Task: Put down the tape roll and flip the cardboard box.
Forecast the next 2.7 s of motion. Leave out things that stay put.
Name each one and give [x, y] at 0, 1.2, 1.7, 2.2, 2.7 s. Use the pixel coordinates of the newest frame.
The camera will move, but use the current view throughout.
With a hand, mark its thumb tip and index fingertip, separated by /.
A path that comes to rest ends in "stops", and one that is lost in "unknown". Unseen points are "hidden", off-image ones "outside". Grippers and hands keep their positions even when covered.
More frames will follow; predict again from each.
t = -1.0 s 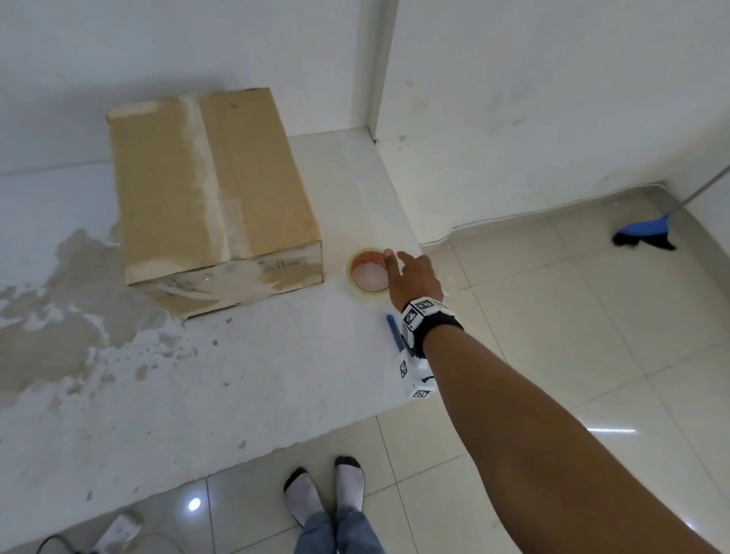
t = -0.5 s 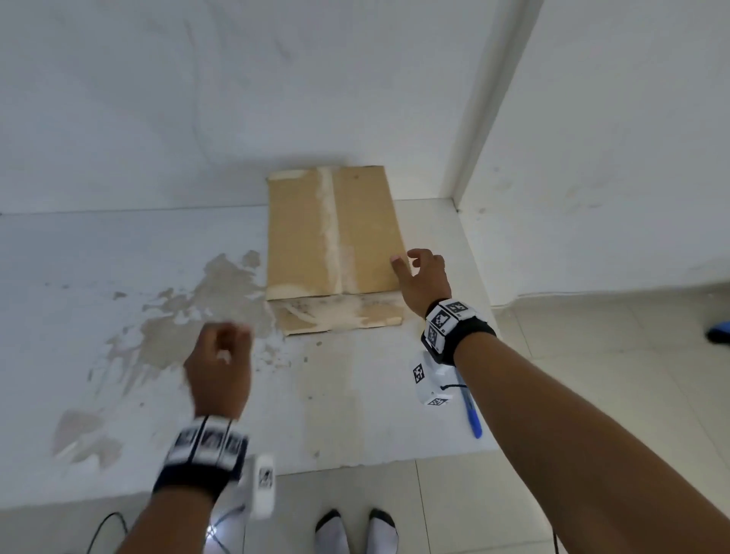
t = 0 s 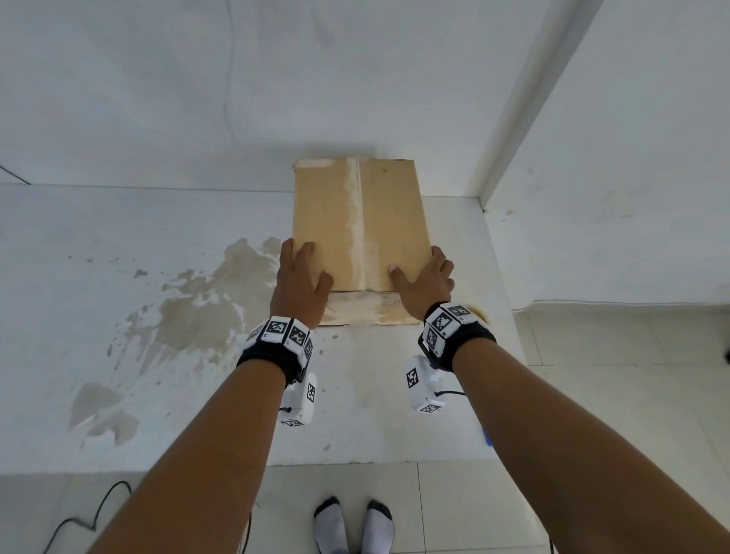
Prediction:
brown cardboard box: [359, 238] [355, 229] [354, 226] [368, 215] [371, 212]
left hand: [324, 273]/[310, 246] [350, 261]/[319, 236] [367, 278]/[343, 247] [335, 252]/[318, 218] [337, 246]/[320, 214]
right hand: [393, 266]/[431, 252] [381, 250]/[392, 221] [413, 273]/[405, 231] [404, 248]/[403, 219] [406, 245]/[404, 216]

